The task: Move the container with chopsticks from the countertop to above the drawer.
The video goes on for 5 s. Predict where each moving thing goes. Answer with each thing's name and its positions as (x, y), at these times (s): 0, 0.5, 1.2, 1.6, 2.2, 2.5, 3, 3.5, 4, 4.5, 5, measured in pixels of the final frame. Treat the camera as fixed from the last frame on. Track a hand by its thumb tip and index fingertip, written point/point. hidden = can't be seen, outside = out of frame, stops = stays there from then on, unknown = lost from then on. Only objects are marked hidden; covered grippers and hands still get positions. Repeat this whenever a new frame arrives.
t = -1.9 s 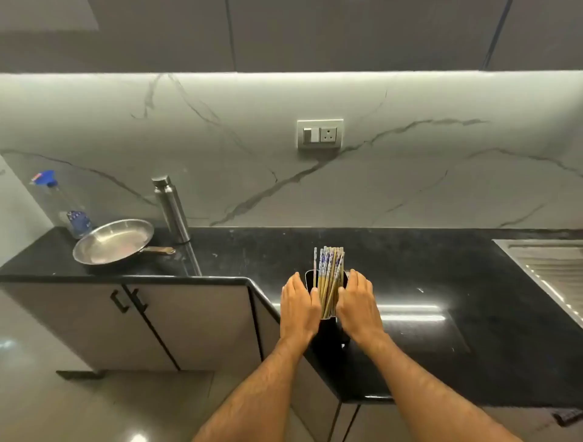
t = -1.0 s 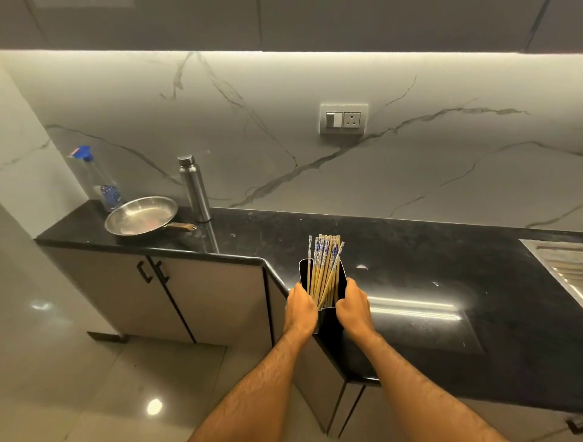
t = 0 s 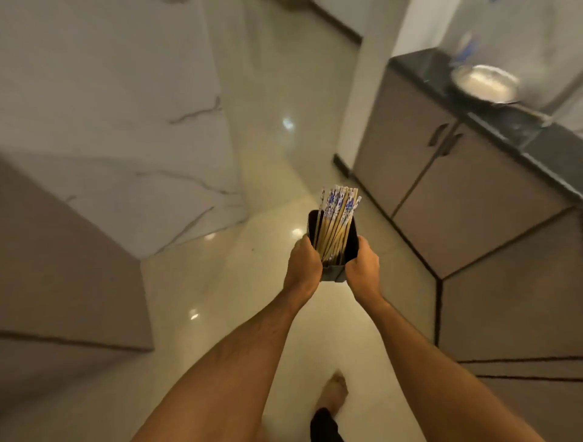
black chopstick container: (332, 251) (174, 318) outside outside hidden hidden hidden hidden hidden hidden hidden
left hand: (305, 246)/(310, 245) (142, 346)/(141, 333) outside outside unknown
right hand: (344, 253)/(340, 245) (167, 316)/(163, 311) outside outside unknown

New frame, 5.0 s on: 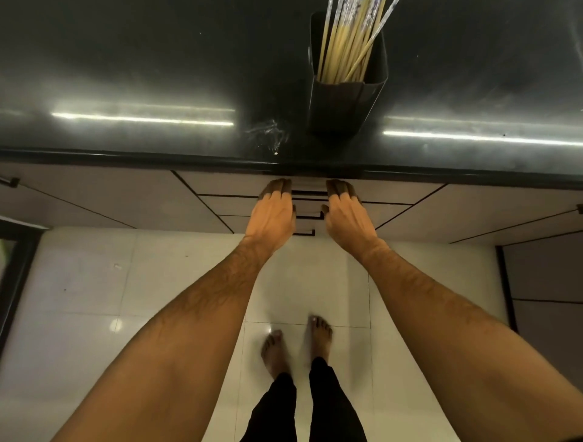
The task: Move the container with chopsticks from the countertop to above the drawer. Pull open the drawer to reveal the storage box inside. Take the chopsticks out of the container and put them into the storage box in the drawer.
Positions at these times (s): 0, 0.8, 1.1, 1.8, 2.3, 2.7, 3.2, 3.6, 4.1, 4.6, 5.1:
top drawer with black handle: (306, 190) (311, 190) (311, 198) (309, 227) (307, 268) (306, 298) (305, 316) (317, 227) stops
left hand: (292, 208)/(287, 200) (291, 217)/(298, 184) (293, 226)/(295, 214) (293, 274)/(292, 266) (290, 333)/(292, 319) (286, 371)/(293, 340) (289, 389)/(292, 364) (299, 403)/(301, 370) (277, 367)/(258, 314) (257, 256)/(218, 166) (329, 71)/outside
right hand: (327, 207)/(330, 206) (324, 211)/(323, 189) (322, 221)/(323, 206) (319, 266)/(324, 265) (316, 330)/(320, 319) (315, 372)/(319, 354) (319, 388)/(325, 363) (337, 390)/(350, 360) (364, 368)/(396, 329) (385, 269)/(438, 211) (421, 88)/(467, 20)

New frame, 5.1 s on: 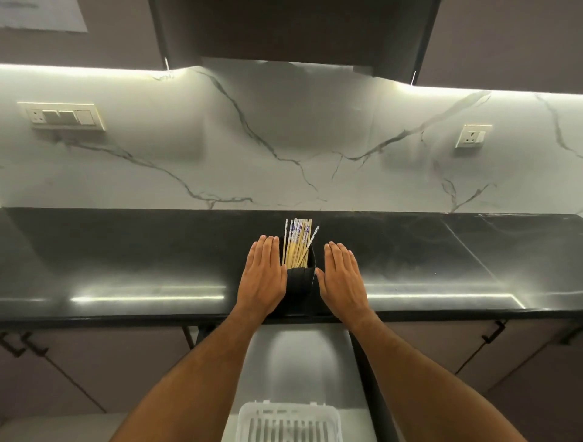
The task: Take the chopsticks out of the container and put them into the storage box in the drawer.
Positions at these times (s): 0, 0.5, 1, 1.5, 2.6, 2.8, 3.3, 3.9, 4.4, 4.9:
bundle of blue-patterned wooden chopsticks: hidden hidden hidden (295, 237) (297, 232) (303, 214) (315, 225) (291, 279) (303, 338) (294, 405)
left hand: (282, 265)/(273, 240) (295, 236)/(285, 221) (294, 233)/(290, 224) (291, 230)/(293, 230) (294, 223)/(293, 217) (303, 222)/(308, 224) (309, 235)/(314, 238) (296, 287)/(300, 282) (286, 343)/(289, 344) (263, 411)/(273, 409)
right hand: (320, 269)/(330, 247) (306, 236)/(311, 228) (299, 226)/(300, 219) (294, 224)/(295, 220) (297, 215)/(299, 215) (308, 199)/(311, 197) (327, 214)/(333, 202) (314, 282)/(313, 278) (325, 340)/(322, 340) (318, 415)/(309, 405)

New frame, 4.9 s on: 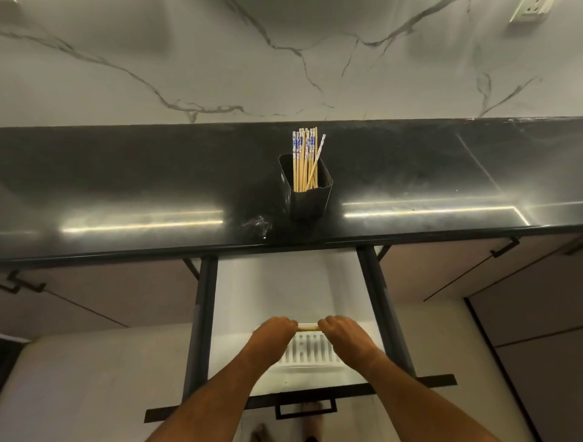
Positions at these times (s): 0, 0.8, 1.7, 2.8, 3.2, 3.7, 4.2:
bundle of blue-patterned wooden chopsticks: (307, 328) (303, 334) (297, 308) stops
left hand: (277, 335)/(287, 333) (284, 346)/(293, 332) (274, 316)/(278, 303) (275, 318)/(278, 310) (285, 304)/(279, 285) (282, 219)/(273, 198) (303, 155)/(297, 152)
right hand: (331, 336)/(322, 328) (323, 343)/(316, 329) (321, 319)/(316, 307) (318, 314)/(313, 307) (318, 307)/(320, 279) (315, 227)/(324, 200) (316, 155)/(320, 149)

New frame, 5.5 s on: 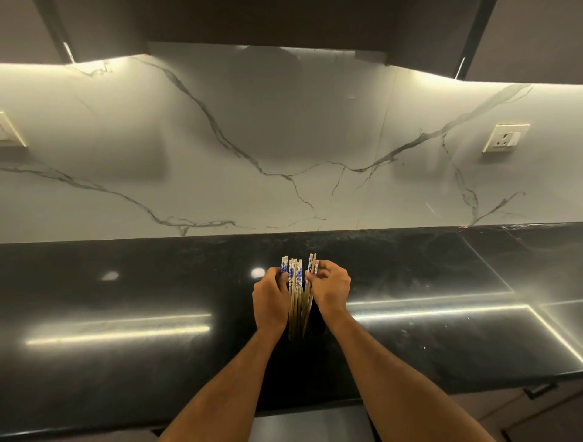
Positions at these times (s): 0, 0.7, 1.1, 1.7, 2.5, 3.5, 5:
bundle of blue-patterned wooden chopsticks: (298, 290) (298, 296) (278, 360) (251, 399) (257, 360) (275, 389) (278, 387)
left hand: (284, 274)/(284, 276) (289, 255)/(299, 258) (301, 304)/(305, 311) (276, 350)/(281, 357) (260, 311)/(271, 312) (299, 348)/(305, 352) (288, 384)/(289, 388)
right hand: (307, 276)/(311, 266) (306, 244)/(310, 233) (312, 290)/(312, 287) (366, 272)/(365, 274) (267, 400)/(257, 388) (301, 318)/(294, 304) (328, 343)/(325, 338)

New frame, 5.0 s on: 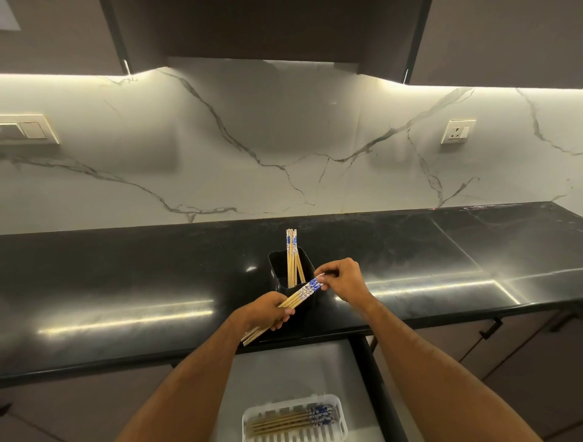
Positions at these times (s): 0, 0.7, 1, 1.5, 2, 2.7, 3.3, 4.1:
bundle of blue-patterned wooden chopsticks: (284, 308) (297, 333) (300, 369) (298, 408) (290, 424) (294, 436) stops
left hand: (290, 310)/(292, 314) (288, 340)/(289, 336) (285, 375)/(285, 374) (275, 420)/(283, 417) (264, 433)/(269, 436) (271, 432)/(275, 418) (275, 425)/(267, 404) (244, 411)/(249, 417)
right hand: (320, 279)/(317, 276) (316, 333)/(313, 334) (322, 371)/(314, 365) (320, 415)/(313, 403) (316, 425)/(307, 423) (315, 425)/(308, 424) (316, 415)/(313, 404) (345, 404)/(339, 400)

